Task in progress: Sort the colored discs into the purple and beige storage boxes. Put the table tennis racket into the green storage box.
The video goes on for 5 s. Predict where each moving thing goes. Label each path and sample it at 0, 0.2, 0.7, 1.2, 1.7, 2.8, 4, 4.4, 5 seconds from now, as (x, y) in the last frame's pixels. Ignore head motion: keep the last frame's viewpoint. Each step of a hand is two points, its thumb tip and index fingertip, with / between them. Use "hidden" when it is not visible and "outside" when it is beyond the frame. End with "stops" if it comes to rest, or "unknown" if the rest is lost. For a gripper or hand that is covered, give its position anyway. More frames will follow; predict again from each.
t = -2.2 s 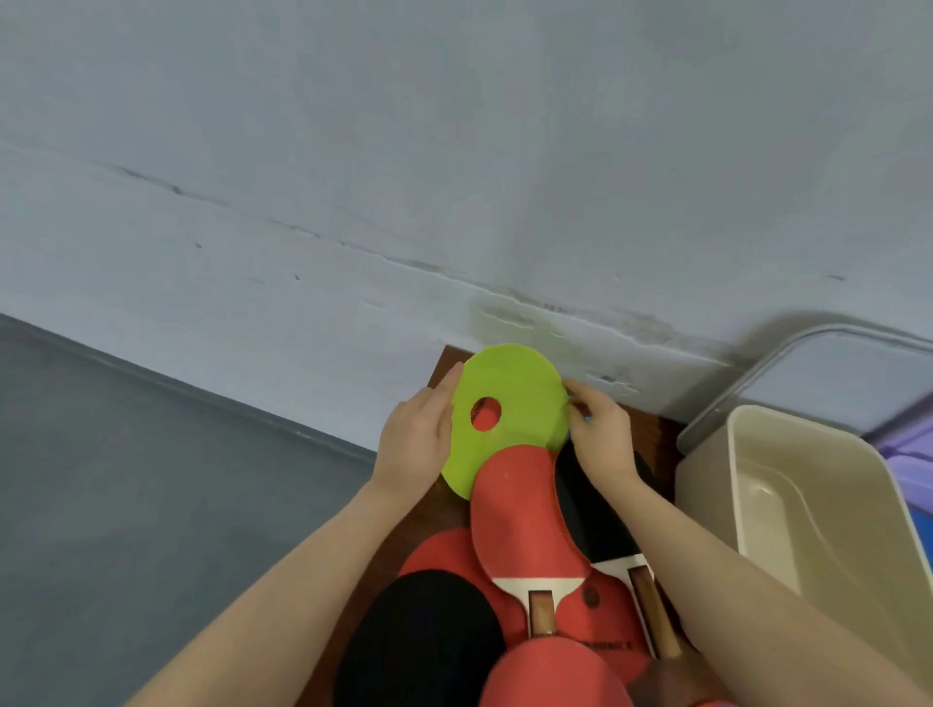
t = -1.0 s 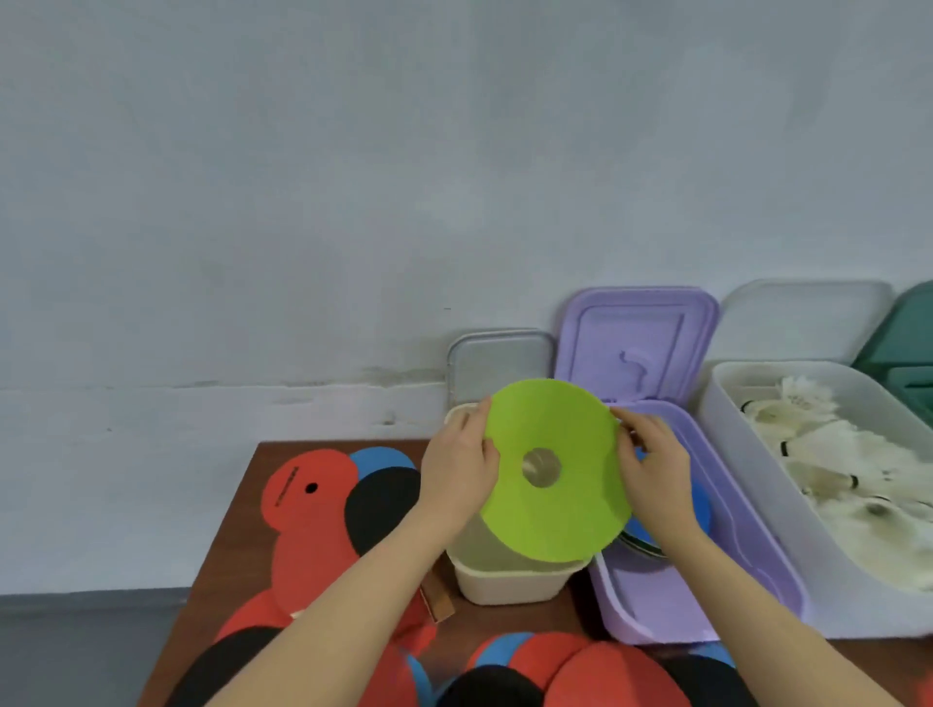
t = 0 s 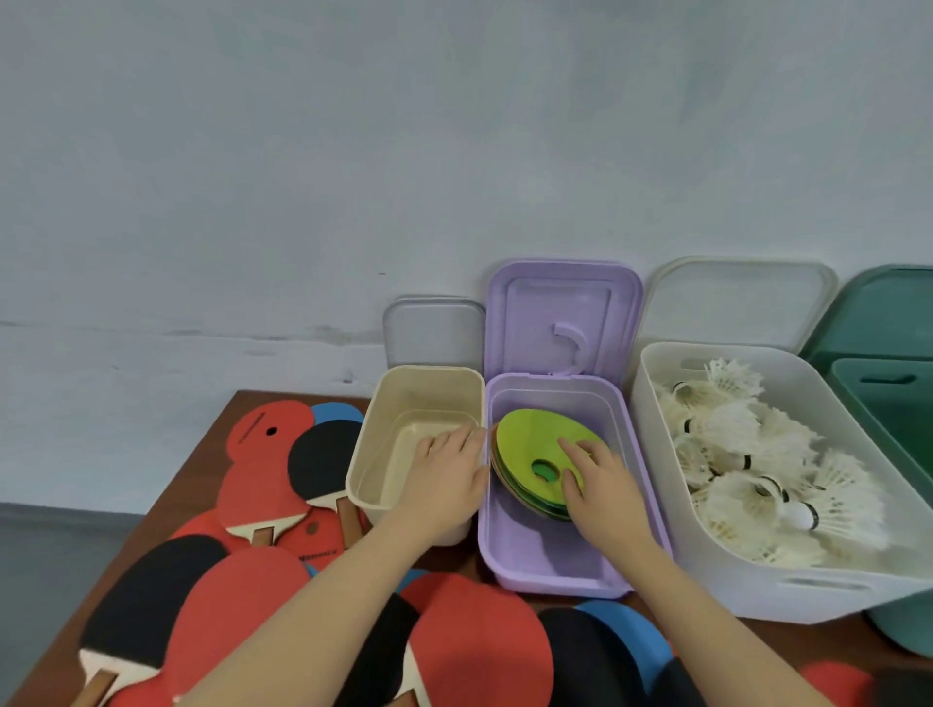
black table tennis racket: (904, 690) (904, 690) (904, 690) (904, 690) outside outside outside (895, 450) (877, 545)
black table tennis racket: (675, 687) (675, 687) (675, 687) (675, 687) outside outside (830, 441) (826, 376) outside
left hand: (485, 461)/(486, 425) (489, 492)/(490, 455) (571, 630)/(578, 577) outside/(703, 671) outside outside outside/(905, 458) outside/(892, 363) outside
right hand: (569, 473)/(564, 445) (573, 507)/(567, 476) (697, 672)/(687, 633) outside outside outside outside outside outside

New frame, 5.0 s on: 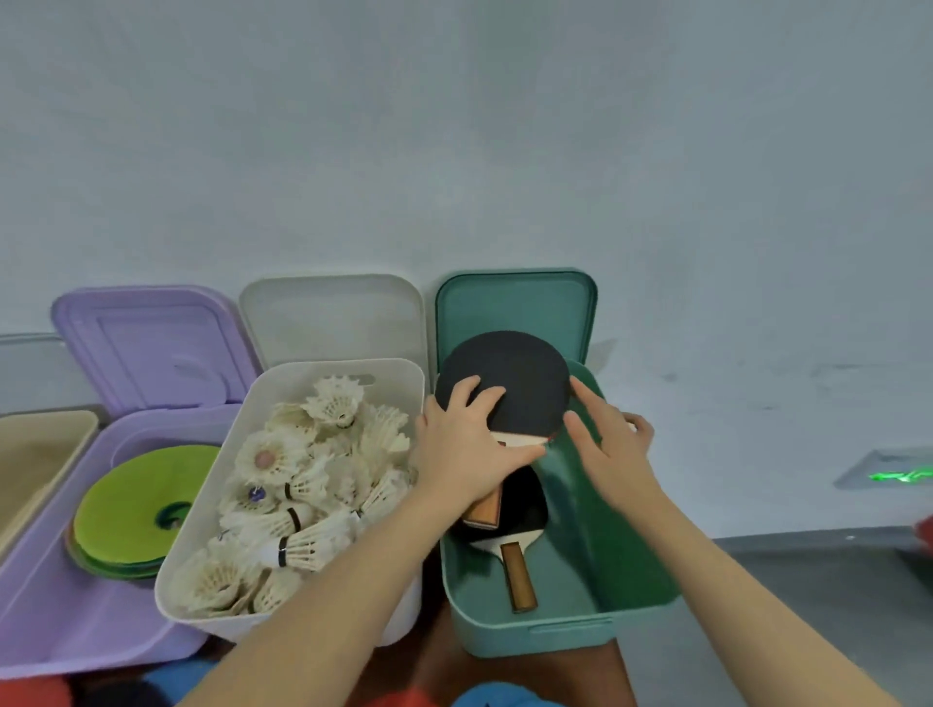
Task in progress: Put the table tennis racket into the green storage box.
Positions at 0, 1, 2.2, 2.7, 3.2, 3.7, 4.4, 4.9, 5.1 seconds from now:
black table tennis racket: (503, 394) (480, 508) stops
red table tennis racket: (29, 692) (29, 692) outside outside outside outside outside (304, 489) (368, 436)
black table tennis racket: outside outside outside outside outside outside outside (465, 541) (534, 453)
left hand: (546, 445)/(505, 384) (438, 502)/(433, 450) outside outside outside outside outside (284, 642)/(273, 499) (387, 526)/(348, 430)
right hand: (569, 408)/(568, 376) (497, 503)/(495, 469) outside outside outside outside outside (428, 619)/(487, 518) (504, 514)/(549, 432)

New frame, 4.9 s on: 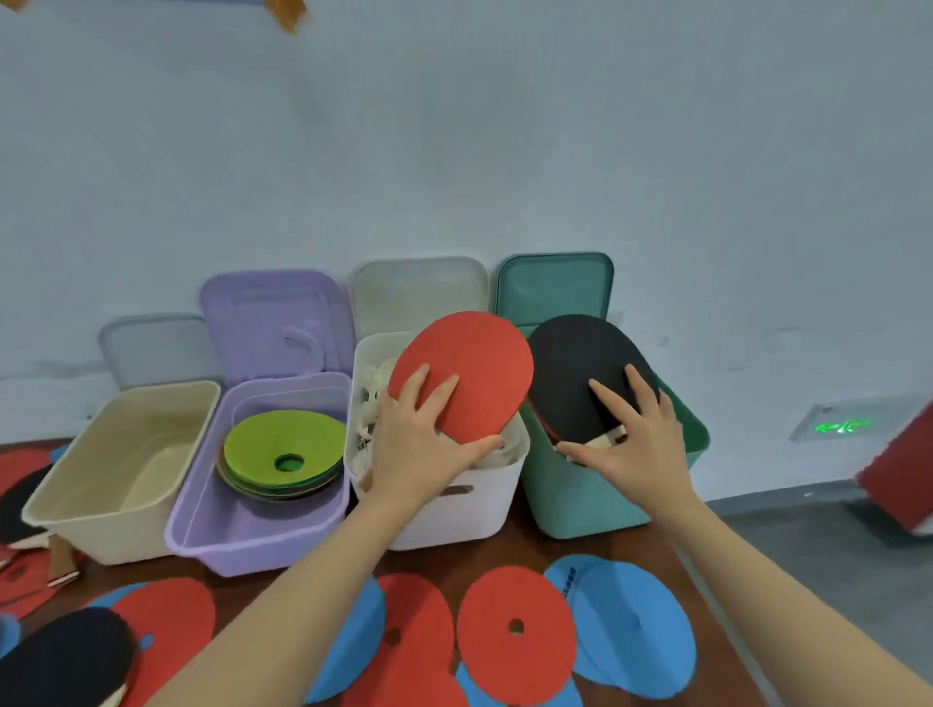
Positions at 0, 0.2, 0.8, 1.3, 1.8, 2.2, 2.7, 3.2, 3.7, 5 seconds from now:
red table tennis racket: (461, 379) (495, 348) (534, 313) (585, 355) (578, 419) stops
black table tennis racket: (589, 382) (611, 345) (631, 380) (631, 380) (631, 380) hidden hidden hidden hidden hidden
black table tennis racket: (70, 662) (70, 662) (70, 662) (70, 662) (70, 662) (70, 662) (70, 662) (70, 662) (70, 662) (116, 666)
left hand: (498, 436)/(453, 376) (528, 390)/(483, 341) (572, 342)/(522, 307) (627, 379)/(579, 353) (591, 382)/(577, 357) (523, 388)/(512, 359) (307, 468)/(305, 440) (113, 617)/(118, 579) outside outside
right hand: (560, 448)/(590, 383) (588, 397)/(608, 345) (580, 367)/(586, 345) (637, 354)/(627, 338) (623, 380)/(615, 363) (578, 391)/(570, 374) (386, 455)/(390, 440) (213, 602)/(223, 574) outside/(114, 629) outside/(103, 680)

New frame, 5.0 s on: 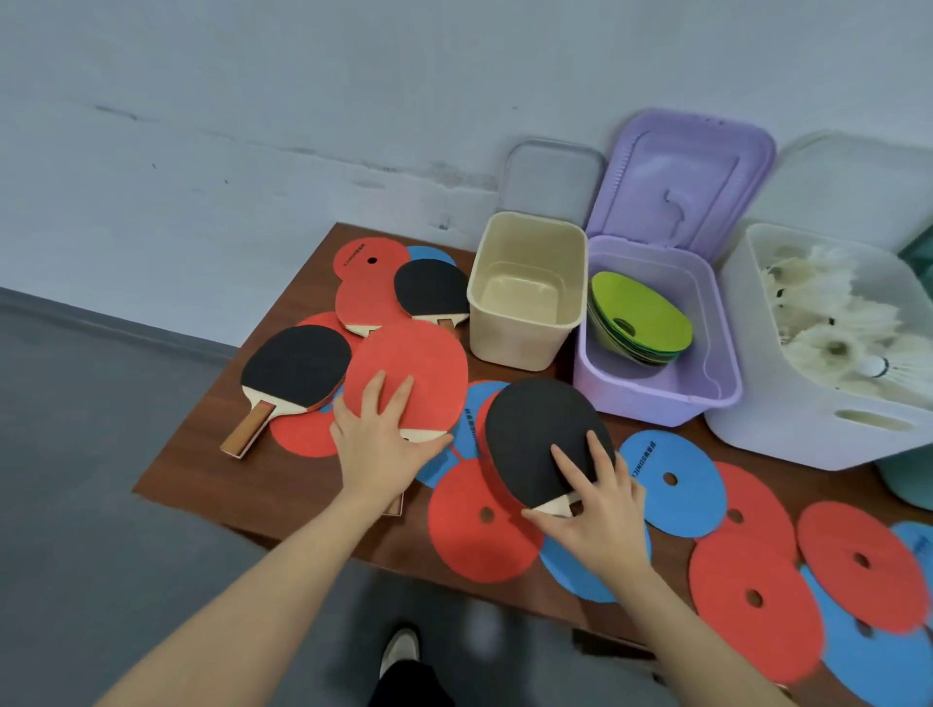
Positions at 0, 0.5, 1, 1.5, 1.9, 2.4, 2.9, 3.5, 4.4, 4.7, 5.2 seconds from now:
red table tennis racket: (407, 382) (581, 352) (787, 265) (874, 224) outside outside outside outside outside outside hidden
black table tennis racket: (548, 445) (773, 439) outside outside outside outside hidden hidden hidden hidden hidden
left hand: (449, 433)/(405, 376) (659, 445)/(604, 357) (867, 343)/(818, 252) (932, 283)/(906, 206) outside outside outside outside (694, 423)/(673, 390) (608, 368)/(582, 348) (435, 317)/(428, 294)
right hand: (525, 510)/(550, 452) (741, 522)/(776, 446) (902, 410)/outside outside outside outside outside outside (784, 419)/(760, 389) (674, 366)/(658, 342) (499, 305)/(489, 300)

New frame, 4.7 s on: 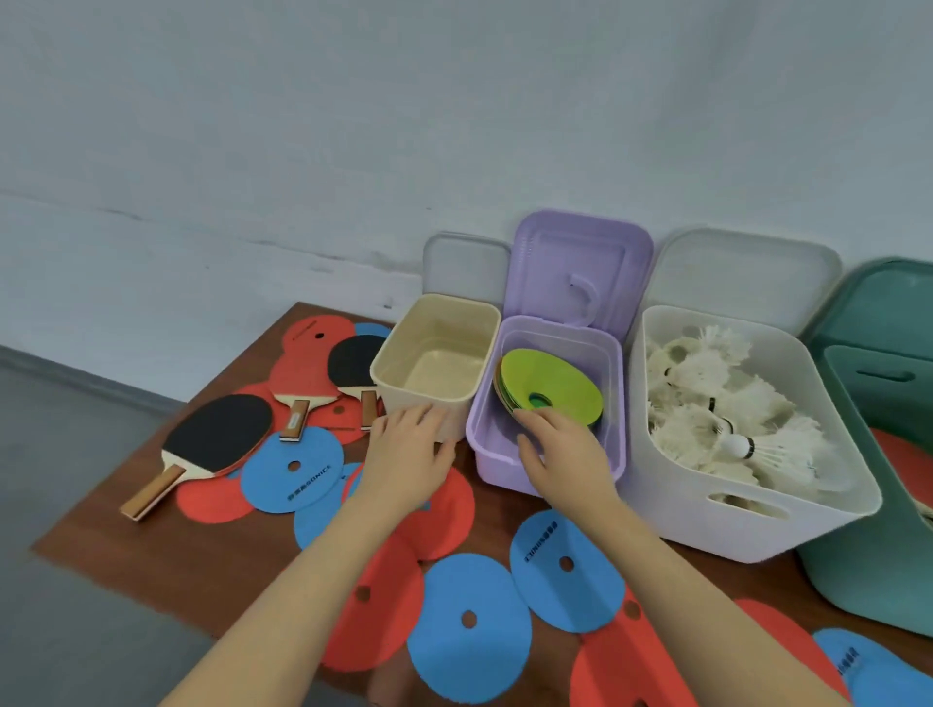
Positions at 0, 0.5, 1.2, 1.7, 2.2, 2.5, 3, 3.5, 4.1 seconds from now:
black table tennis racket: (214, 436) (214, 436) (207, 426) (199, 409) (176, 419) (169, 419) (198, 400) (204, 397) (180, 375)
red table tennis racket: (303, 376) (303, 376) (303, 376) (305, 387) (299, 412) (289, 431) (287, 448) (289, 442) (270, 445)
left hand: (448, 439)/(442, 420) (319, 388)/(320, 367) (222, 471)/(221, 420) (217, 450)/(207, 410) (197, 460)/(186, 425) (195, 458)/(179, 419) (217, 436)/(206, 400) (217, 432)/(210, 397) (197, 416)/(190, 375)
right hand: (523, 439)/(516, 416) (374, 378)/(375, 373) (273, 422)/(297, 396) (315, 444)/(308, 410) (310, 467)/(305, 436) (288, 494)/(289, 460) (251, 476)/(306, 429) (241, 470)/(293, 435) (212, 483)/(269, 446)

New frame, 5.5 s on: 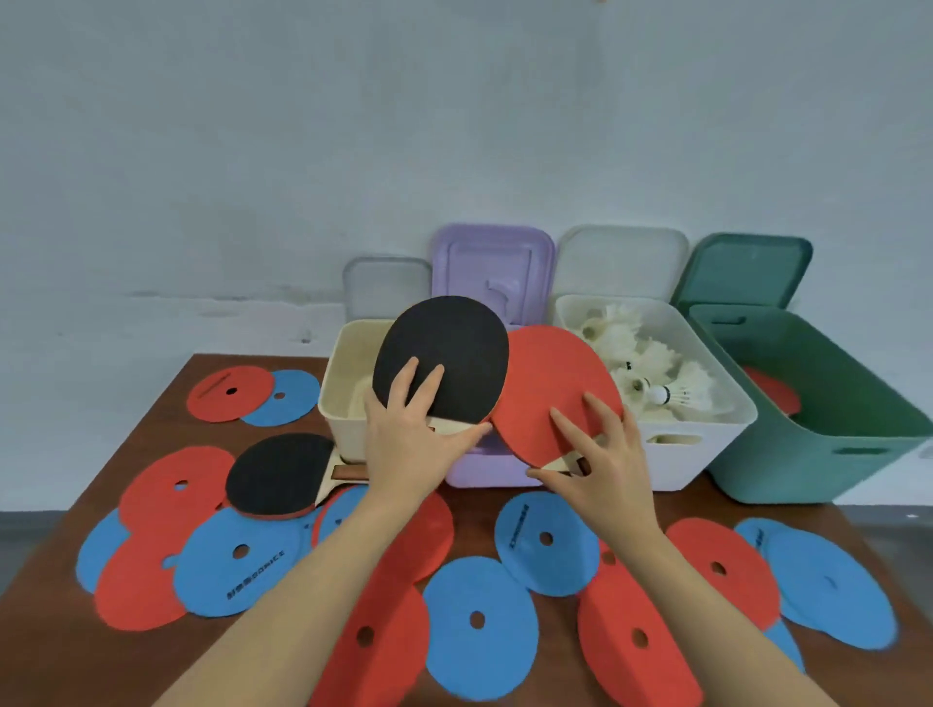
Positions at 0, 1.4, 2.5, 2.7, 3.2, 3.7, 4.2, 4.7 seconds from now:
black table tennis racket: (442, 363) (738, 291) (768, 374) (768, 374) (768, 374) (768, 374) hidden hidden
red table tennis racket: (555, 396) (739, 377) (785, 393) (794, 396) (794, 396) hidden hidden hidden
left hand: (485, 420)/(436, 369) (789, 327)/(737, 286) (791, 355)/(771, 329) (760, 357)/(729, 339) (619, 409)/(590, 395) (431, 468)/(415, 467) (324, 473)/(309, 448) (276, 476)/(260, 445)
right hand: (529, 467)/(551, 411) (766, 383)/(758, 370) (823, 362)/(800, 348) (788, 367)/(769, 354) (662, 400)/(641, 391) (502, 457)/(490, 442) (392, 471)/(378, 439) (342, 497)/(359, 457)

